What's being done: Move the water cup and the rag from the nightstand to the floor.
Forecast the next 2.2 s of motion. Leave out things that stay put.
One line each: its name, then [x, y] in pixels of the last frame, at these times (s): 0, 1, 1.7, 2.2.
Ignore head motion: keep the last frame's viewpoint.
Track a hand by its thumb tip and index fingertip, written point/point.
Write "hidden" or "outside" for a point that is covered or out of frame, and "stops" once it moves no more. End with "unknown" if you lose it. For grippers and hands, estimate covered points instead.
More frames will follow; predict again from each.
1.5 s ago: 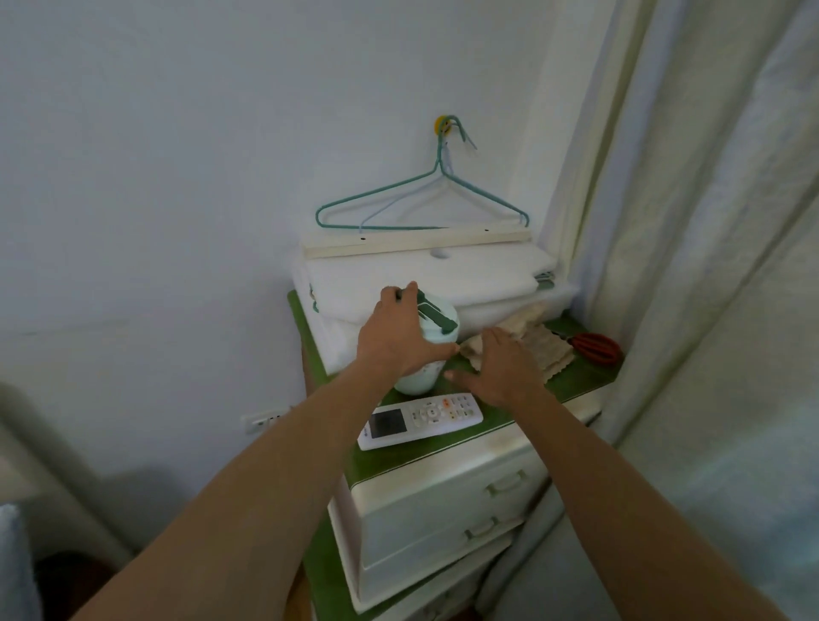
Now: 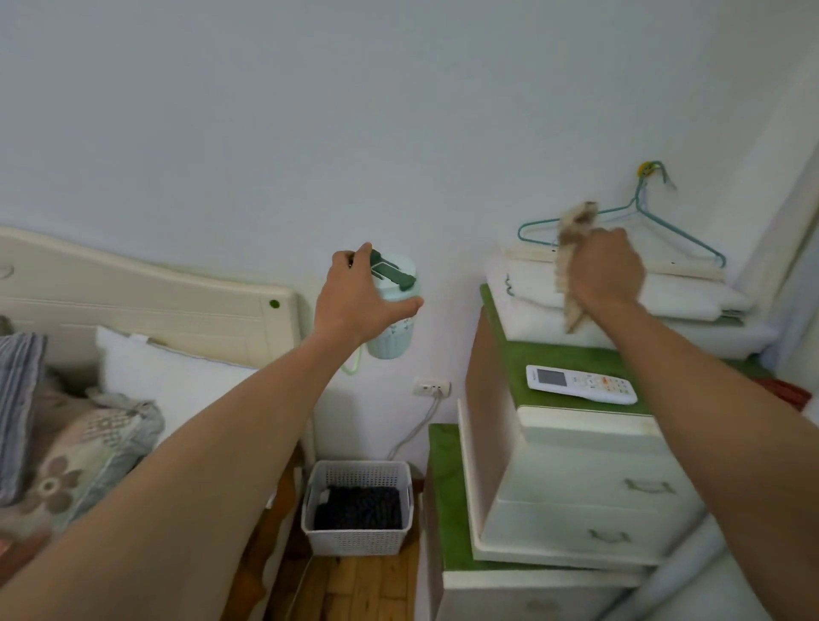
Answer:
mint water cup with green lid latch: [390, 307] [310, 554] outside outside
beige rag: [575, 265] [345, 546] outside outside
left hand: [420, 298]/[373, 245] [327, 553]/[292, 516] outside/[294, 601] outside
right hand: [597, 241]/[598, 245] [350, 521]/[350, 530] [346, 615]/[346, 612] outside

